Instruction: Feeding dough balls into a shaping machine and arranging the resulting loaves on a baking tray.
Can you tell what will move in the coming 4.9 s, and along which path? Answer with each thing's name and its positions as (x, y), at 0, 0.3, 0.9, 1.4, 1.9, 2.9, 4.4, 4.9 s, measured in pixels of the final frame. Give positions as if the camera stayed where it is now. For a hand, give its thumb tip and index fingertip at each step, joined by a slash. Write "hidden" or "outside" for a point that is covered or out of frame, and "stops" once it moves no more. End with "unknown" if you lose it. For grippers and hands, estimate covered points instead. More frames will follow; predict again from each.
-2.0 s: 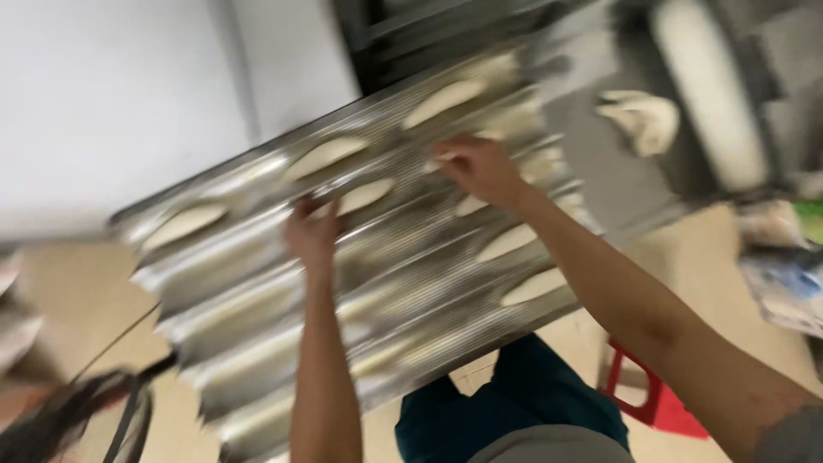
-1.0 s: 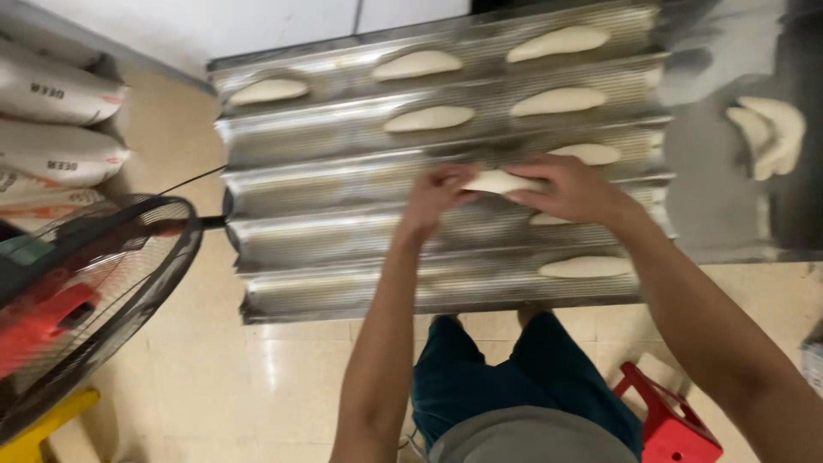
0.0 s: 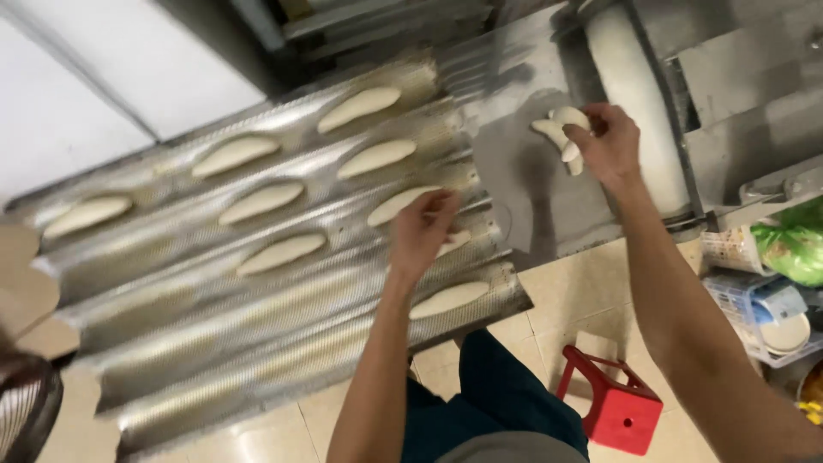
shaped dough loaf: (571, 121) (414, 244) (308, 298) (308, 298) (308, 298) (308, 298) hidden hidden
shaped dough loaf: hidden (548, 157) (548, 157) (572, 127) (402, 302) (324, 356) (324, 356) hidden
shaped dough loaf: hidden (555, 142) (555, 142) (555, 142) (555, 142) (554, 138) (25, 350) hidden
left hand: (456, 204)/(451, 196) (380, 236)/(384, 226) (269, 303)/(258, 302) (440, 218)/(438, 213) (378, 296)/(379, 281) (414, 210)/(412, 205) (310, 256)/(325, 249) outside
right hand: (567, 132)/(581, 118) (430, 261)/(418, 230) (431, 233)/(418, 217) (570, 136)/(594, 127) (420, 309)/(403, 282) (556, 146)/(562, 133) (439, 237)/(434, 213) outside

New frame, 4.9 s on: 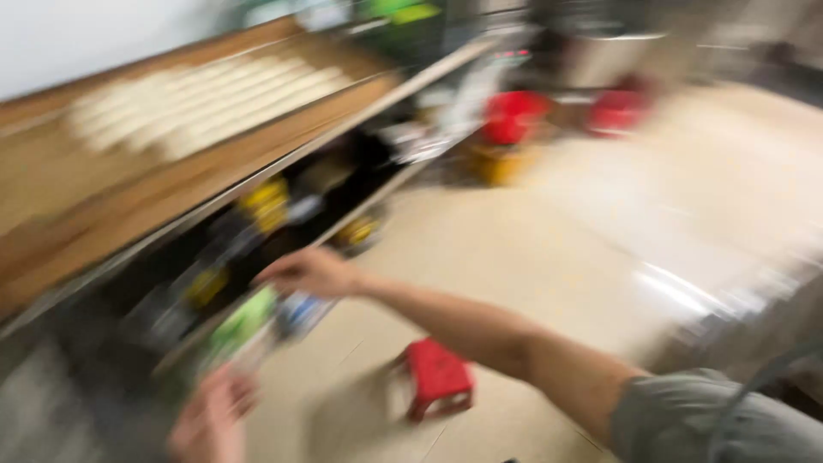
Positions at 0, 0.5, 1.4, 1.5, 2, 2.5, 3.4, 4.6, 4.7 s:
round dough ball: hidden hidden (72, 58) (55, 67) outside outside outside hidden hidden
round dough ball: hidden hidden (49, 41) (49, 41) (50, 40) outside outside hidden hidden
round dough ball: hidden hidden (212, 36) (209, 34) outside outside hidden hidden hidden
round dough ball: hidden hidden (52, 48) (52, 48) (52, 48) hidden hidden (55, 55) (64, 62)
right hand: (286, 286)/(266, 282) (271, 89)/(271, 85) (218, 42)/(208, 30) (215, 38)/(202, 27) outside outside outside (81, 2)/(90, 4) (121, 8)/(126, 6)

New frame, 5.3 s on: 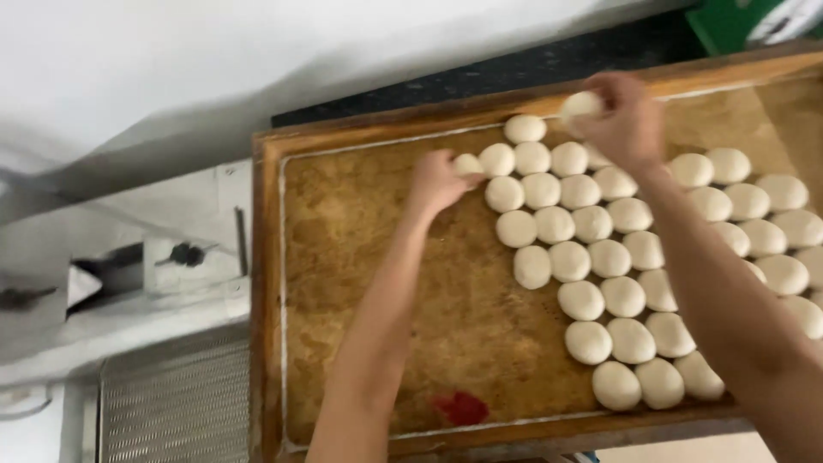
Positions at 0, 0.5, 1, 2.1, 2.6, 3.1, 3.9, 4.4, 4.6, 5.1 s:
round dough ball: (369, 241) (238, 313) (165, 354) (111, 298) hidden hidden hidden hidden hidden hidden
round dough ball: (467, 167) (251, 261) (149, 322) hidden hidden hidden hidden hidden hidden hidden
round dough ball: (581, 111) (239, 191) (104, 301) hidden hidden hidden hidden hidden hidden hidden
left hand: (480, 178)/(458, 163) (248, 280)/(236, 248) (104, 340)/(146, 316) (102, 405)/(138, 345) outside outside outside outside outside outside
right hand: (575, 117)/(589, 85) (241, 189)/(226, 171) (96, 288)/(88, 279) (98, 282)/(105, 273) (150, 390)/(144, 375) outside outside outside outside outside

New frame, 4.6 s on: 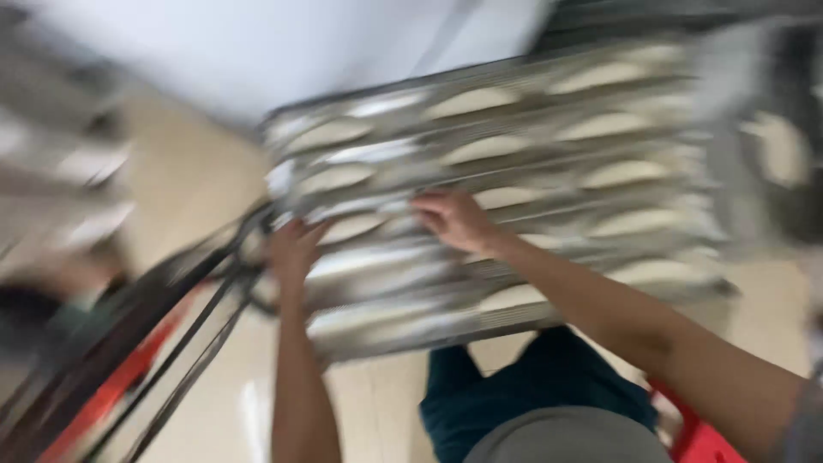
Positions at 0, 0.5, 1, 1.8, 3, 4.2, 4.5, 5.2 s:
shaped dough loaf: hidden (777, 143) (623, 210) (364, 271) (364, 271) hidden hidden hidden
shaped dough loaf: hidden hidden hidden outside (405, 328) hidden hidden hidden
left hand: (324, 224)/(308, 216) (586, 186)/(583, 173) (619, 198)/(591, 185) (355, 260)/(336, 256) (388, 307)/(380, 300) outside outside outside
right hand: (423, 216)/(409, 202) (773, 158)/(799, 152) (644, 227)/(636, 204) (619, 194)/(616, 180) (433, 326)/(422, 306) outside outside outside

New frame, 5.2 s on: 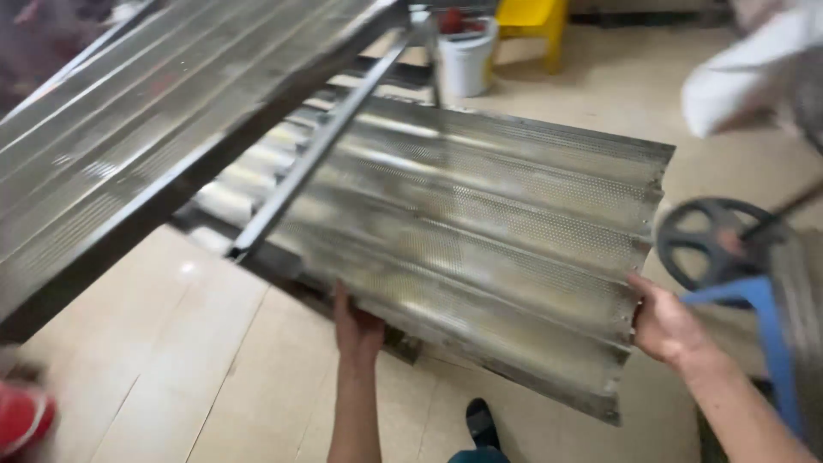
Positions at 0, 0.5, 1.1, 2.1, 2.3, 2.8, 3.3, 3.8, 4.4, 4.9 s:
perforated metal baguette tray: (469, 238) outside outside outside stops
left hand: (336, 284)/(358, 273) (714, 369)/(684, 350) outside outside outside outside outside outside outside outside
right hand: (628, 277)/(605, 282) outside outside outside outside outside outside outside outside outside

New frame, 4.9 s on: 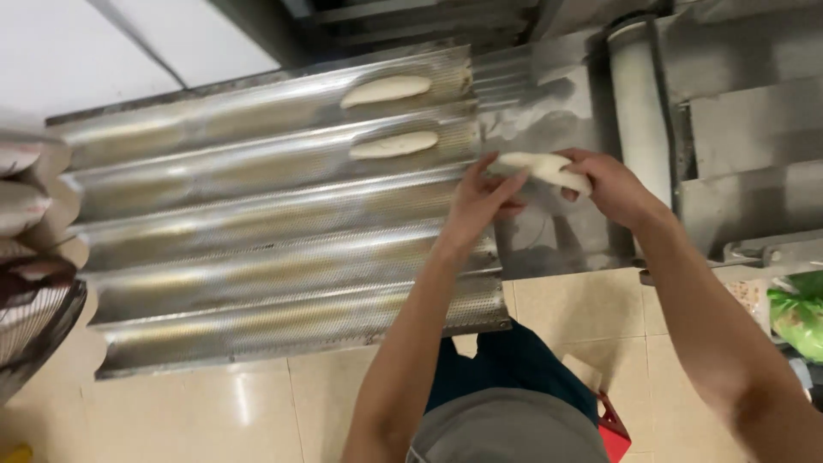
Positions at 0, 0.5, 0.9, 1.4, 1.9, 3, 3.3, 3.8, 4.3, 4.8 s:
shaped dough loaf: (543, 168) (416, 197) (434, 208) hidden hidden hidden hidden hidden hidden hidden
left hand: (517, 177)/(497, 161) (397, 192)/(390, 188) (438, 202)/(418, 187) outside outside outside outside outside outside outside
right hand: (566, 167)/(546, 159) (445, 200)/(437, 184) (610, 219)/(608, 196) outside outside outside outside outside outside outside

